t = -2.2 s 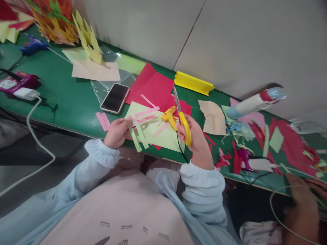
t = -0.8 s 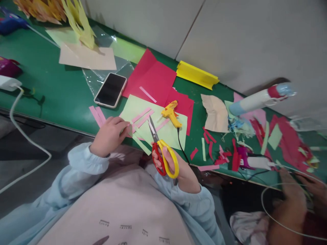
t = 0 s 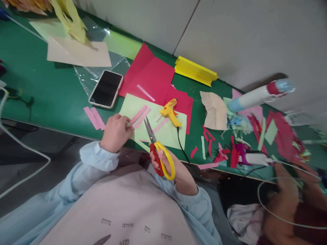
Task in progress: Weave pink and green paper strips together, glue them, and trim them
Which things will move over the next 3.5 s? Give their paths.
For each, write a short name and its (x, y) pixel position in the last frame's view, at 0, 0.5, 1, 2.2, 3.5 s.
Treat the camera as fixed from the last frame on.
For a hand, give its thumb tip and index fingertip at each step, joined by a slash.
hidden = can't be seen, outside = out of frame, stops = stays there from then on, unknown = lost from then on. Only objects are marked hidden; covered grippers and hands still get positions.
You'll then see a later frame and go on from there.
yellow and red scissors: (155, 144) (152, 145) (148, 146) (150, 144) (150, 143)
woven pink and green paper strips: (133, 127) (134, 125) (136, 123) (142, 123) (142, 123)
left hand: (130, 127)/(130, 122) (133, 121)/(131, 122) (136, 118)/(133, 122) (146, 118)/(143, 125) (146, 118)/(144, 125)
right hand: (158, 148)/(153, 152) (155, 150)/(149, 151) (147, 154)/(143, 149) (146, 152)/(145, 142) (147, 152)/(145, 143)

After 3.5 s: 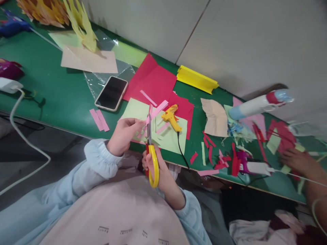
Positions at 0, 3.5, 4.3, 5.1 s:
yellow and red scissors: (150, 146) (158, 137) (166, 135) (165, 134)
woven pink and green paper strips: (144, 126) (142, 124) (137, 124) (137, 125)
left hand: (148, 122)/(146, 128) (144, 117)/(141, 124) (134, 117)/(134, 113) (130, 116)/(133, 114)
right hand: (147, 154)/(146, 145) (157, 140)/(152, 139) (166, 137)/(161, 139) (166, 136)/(160, 142)

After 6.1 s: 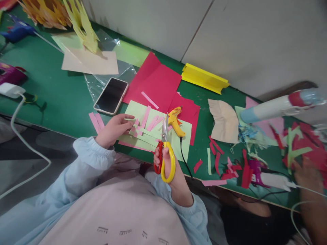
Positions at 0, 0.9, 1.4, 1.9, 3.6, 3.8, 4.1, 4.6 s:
yellow and red scissors: (165, 142) (177, 130) (171, 125) (185, 125) (181, 126) (181, 126) (182, 127) (177, 128)
left hand: (137, 124)/(136, 119) (132, 124)/(135, 112) (133, 120)/(140, 107) (139, 125)/(143, 111) (143, 133)/(142, 135) (143, 131)/(141, 135) (144, 134)/(143, 136) (139, 126)/(136, 130)
right hand: (166, 145)/(158, 145) (165, 136)/(171, 129) (158, 132)/(164, 131) (168, 124)/(176, 130) (166, 124)/(169, 125) (166, 123)/(168, 126) (167, 123)/(170, 127) (172, 129)/(171, 127)

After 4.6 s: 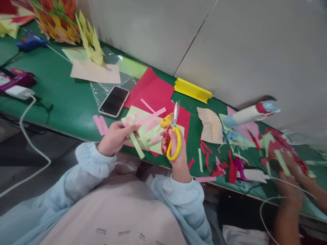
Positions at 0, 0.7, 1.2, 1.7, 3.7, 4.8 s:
yellow and red scissors: (173, 128) (157, 148) (155, 145) hidden (158, 146) (163, 151)
woven pink and green paper strips: (135, 125) (139, 122) (143, 127) (144, 127) (146, 127) (144, 130)
left hand: (142, 125)/(138, 129) (145, 124)/(144, 128) (150, 130)/(147, 135) (151, 131)/(147, 136) (139, 129)/(141, 131) (145, 135)/(140, 138)
right hand: (169, 128)/(168, 128) (153, 153)/(151, 144) (149, 152)/(150, 142) unknown

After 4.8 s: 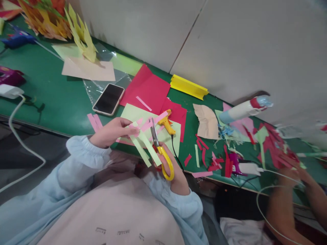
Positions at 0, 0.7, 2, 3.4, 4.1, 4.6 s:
yellow and red scissors: (159, 148) (160, 158) (143, 175) (141, 158) (140, 154) (140, 153)
woven pink and green paper strips: (139, 128) (132, 132) (126, 141) stops
left hand: (141, 133)/(135, 136) (131, 126)/(129, 123) (120, 161)/(121, 167) (119, 152)/(119, 160) stops
right hand: (157, 152)/(156, 145) (158, 165)/(157, 160) (140, 182)/(142, 176) (137, 163)/(141, 162) (136, 161)/(140, 157) (140, 155)/(140, 156)

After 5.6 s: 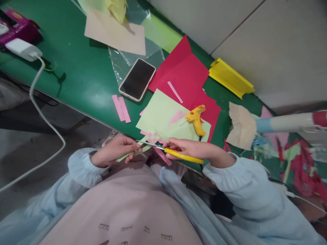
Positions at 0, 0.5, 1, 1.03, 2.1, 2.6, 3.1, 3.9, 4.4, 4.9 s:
yellow and red scissors: (166, 150) (165, 150) (164, 148) (164, 148) (163, 148) (163, 149) (162, 148) (161, 148) (161, 147) (181, 173)
left hand: (144, 146)/(141, 154) (143, 146)/(141, 154) (142, 145)/(140, 153) (142, 145)/(140, 153) (144, 146)/(142, 152) (144, 146)/(142, 151) (144, 143)/(143, 149) (144, 114)/(142, 116) (154, 135)/(159, 132) (154, 135)/(155, 135)
right hand: (166, 155)/(163, 154) (166, 154)/(163, 152) (166, 154)/(163, 150) (166, 154)/(163, 150) (164, 157)/(160, 151) (164, 157)/(160, 152) (164, 156)/(160, 150) (163, 157)/(160, 149) (162, 158)/(161, 149) (184, 186)/(178, 172)

